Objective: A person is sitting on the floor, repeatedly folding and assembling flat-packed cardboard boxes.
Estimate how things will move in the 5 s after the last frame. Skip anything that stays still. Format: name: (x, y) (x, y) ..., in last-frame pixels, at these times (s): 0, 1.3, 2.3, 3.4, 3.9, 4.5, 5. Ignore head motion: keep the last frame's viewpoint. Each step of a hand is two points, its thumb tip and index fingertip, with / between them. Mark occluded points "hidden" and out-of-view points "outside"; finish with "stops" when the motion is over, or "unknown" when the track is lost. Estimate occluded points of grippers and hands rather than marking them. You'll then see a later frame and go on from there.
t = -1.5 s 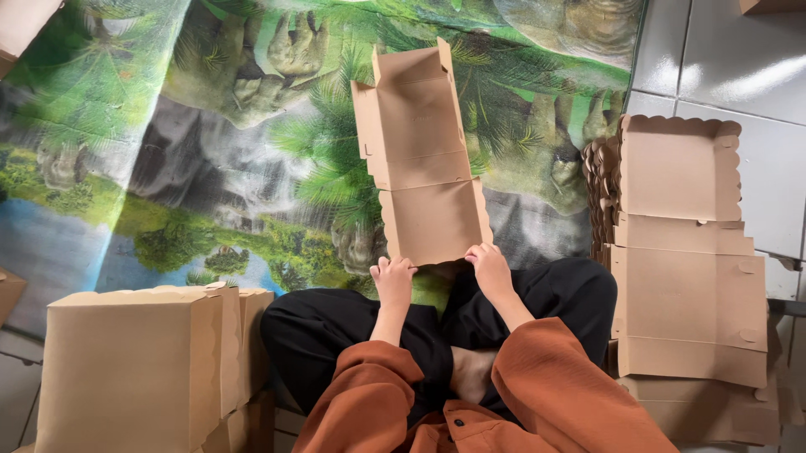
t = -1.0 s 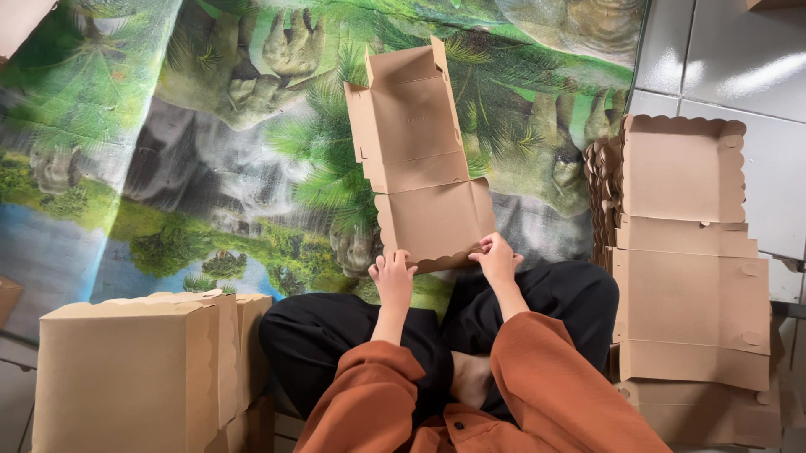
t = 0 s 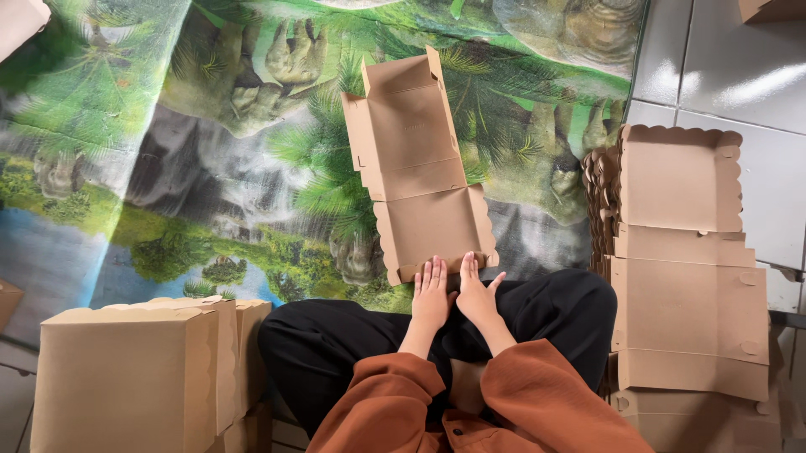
brown cardboard box with scalloped lid: (418, 175) (420, 178) (398, 231) (398, 229) (399, 228) (432, 224) (428, 222)
left hand: (456, 293)/(443, 262) (402, 282)/(397, 288) (417, 287)/(419, 258) (446, 287)/(438, 255) (444, 283)/(439, 256) (411, 292)/(417, 277) (414, 300)/(403, 277)
right hand: (471, 297)/(466, 254) (430, 283)/(439, 288) (507, 252)/(500, 243) (476, 290)/(462, 256) (498, 279)/(498, 245) (528, 251)/(528, 225) (454, 287)/(435, 263)

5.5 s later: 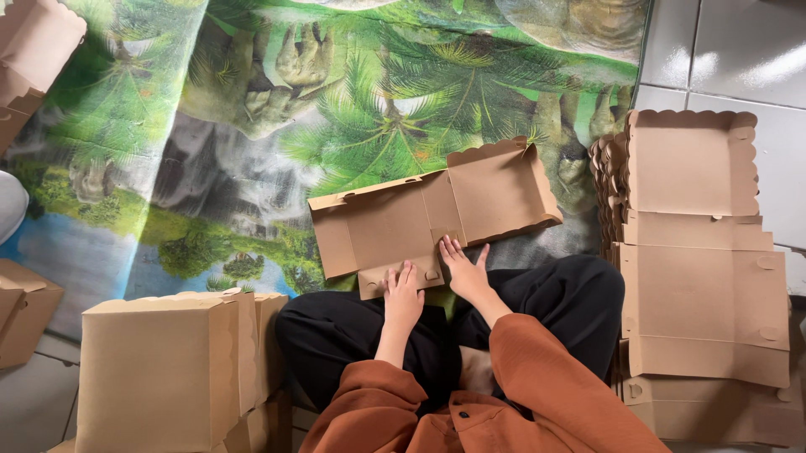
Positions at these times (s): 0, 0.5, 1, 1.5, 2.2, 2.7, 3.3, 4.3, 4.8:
brown cardboard box with scalloped lid: (435, 215) (465, 198) (466, 200) (465, 198) (468, 196) (467, 204) (454, 202) (431, 228) (425, 224)
left hand: (422, 293)/(413, 266) (398, 279)/(392, 257) (390, 283)/(397, 283) (406, 287)/(416, 265) (403, 295)/(412, 270) (466, 330)/(471, 317) (473, 333)/(479, 333) (395, 301)/(394, 298) (391, 301)/(393, 294)
right hand: (462, 277)/(441, 242) (500, 250)/(479, 225) (451, 290)/(428, 272) (446, 278)/(419, 249) (479, 270)/(464, 244) (434, 279)/(472, 256) (449, 284)/(473, 253) (409, 360)/(425, 343) (428, 309)/(432, 312)

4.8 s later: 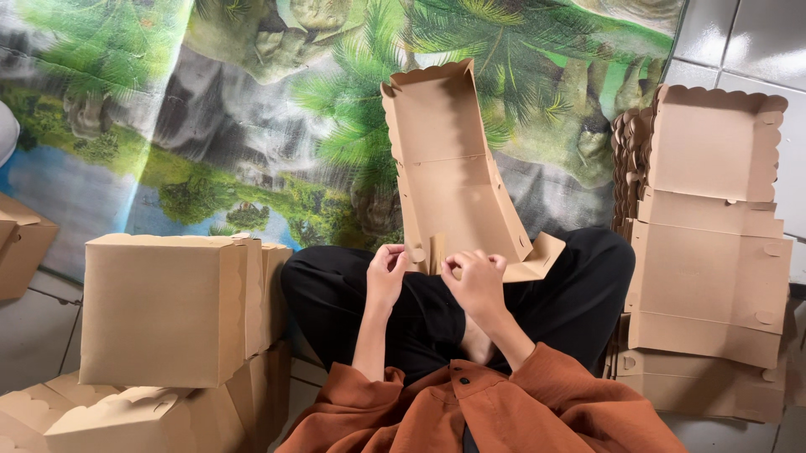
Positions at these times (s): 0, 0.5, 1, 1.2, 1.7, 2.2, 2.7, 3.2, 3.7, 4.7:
brown cardboard box with scalloped lid: (446, 179) (446, 172) (448, 169) (446, 168) (444, 164) (447, 161) (447, 156) (449, 155) (463, 144) (457, 135)
left hand: (405, 255)/(407, 249) (411, 251)/(413, 246) (411, 247)/(411, 243) (411, 243)/(407, 239) (419, 252)/(412, 245) (414, 254)/(409, 250) (426, 246)/(416, 247) (415, 247)/(412, 249) (462, 260)/(459, 250) (448, 240)/(447, 237)
right hand: (442, 265)/(445, 268) (436, 251)/(435, 257) (431, 246)/(430, 248) (427, 244)/(427, 245) (428, 250)/(430, 238) (425, 253)/(419, 239) (422, 251)/(422, 241) (499, 223)/(508, 209) (463, 242)/(476, 248) (477, 231)/(480, 234)

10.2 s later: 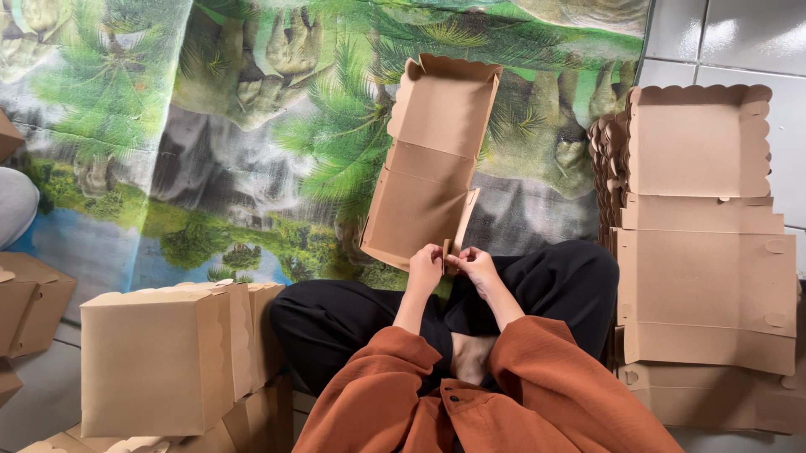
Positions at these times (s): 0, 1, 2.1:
left hand: (440, 259)/(444, 252) (450, 265)/(446, 259) (468, 268)/(459, 261)
right hand: (446, 256)/(459, 258) (454, 260)/(466, 263) (471, 265)/(478, 270)

